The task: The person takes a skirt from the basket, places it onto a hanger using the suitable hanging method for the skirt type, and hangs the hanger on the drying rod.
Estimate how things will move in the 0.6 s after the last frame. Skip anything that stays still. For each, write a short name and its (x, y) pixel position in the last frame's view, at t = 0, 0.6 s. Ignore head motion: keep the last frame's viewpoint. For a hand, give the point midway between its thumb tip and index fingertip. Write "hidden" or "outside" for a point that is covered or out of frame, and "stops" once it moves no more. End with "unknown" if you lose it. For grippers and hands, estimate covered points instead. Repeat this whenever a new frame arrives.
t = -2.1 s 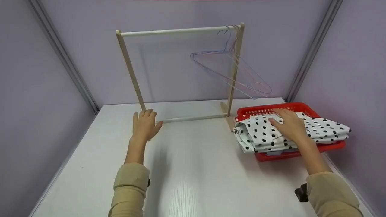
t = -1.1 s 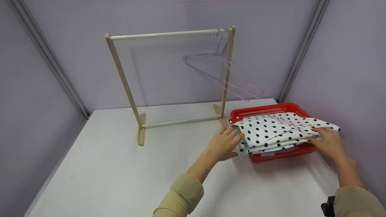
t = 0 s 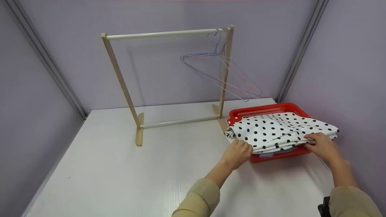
left hand: (246, 148) (244, 135)

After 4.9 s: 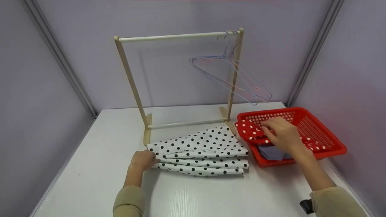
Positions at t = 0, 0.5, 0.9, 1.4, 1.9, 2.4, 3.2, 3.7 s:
white skirt with black polka dots: (202, 154) (199, 153) (198, 154) (198, 154) (197, 155) (198, 153) (195, 154) (188, 153)
left hand: (155, 162) (153, 151) (155, 152) (148, 161) (149, 171) (147, 161) (153, 145) (142, 140)
right hand: (261, 127) (208, 150) (193, 151) (197, 149) (200, 144) (200, 145) (213, 149) (219, 129)

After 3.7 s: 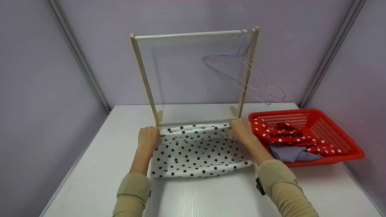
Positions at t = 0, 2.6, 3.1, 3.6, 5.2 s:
white skirt with black polka dots: (199, 151) (209, 141) (214, 142) (210, 146) (201, 139)
left hand: (155, 135) (170, 161) (177, 151) (160, 153) (147, 110)

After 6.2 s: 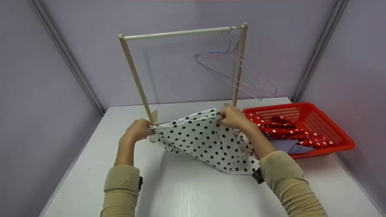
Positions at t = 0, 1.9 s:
white skirt with black polka dots: (204, 140) (212, 103)
left hand: (153, 132) (159, 93)
right hand: (221, 122) (218, 74)

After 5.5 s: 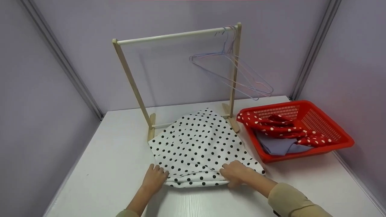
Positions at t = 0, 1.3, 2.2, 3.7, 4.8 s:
white skirt with black polka dots: (200, 149) (203, 146) (200, 145) (199, 145) (191, 145)
left hand: (162, 176) (172, 175) (168, 174) (162, 173) (176, 186)
right hand: (229, 180) (225, 176) (221, 176) (231, 172) (223, 159)

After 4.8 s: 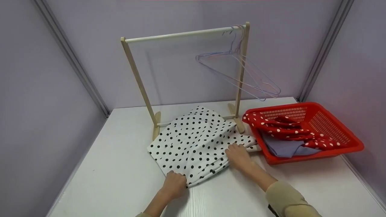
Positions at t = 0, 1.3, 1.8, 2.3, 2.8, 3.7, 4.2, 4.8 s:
white skirt with black polka dots: (196, 145) (200, 152) (192, 153) (193, 150) (194, 151) (201, 146) (199, 146) (192, 156)
left hand: (180, 185) (166, 171) (163, 182) (173, 184) (162, 167) (173, 145) (186, 166) (177, 182)
right hand: (228, 160) (207, 187) unknown

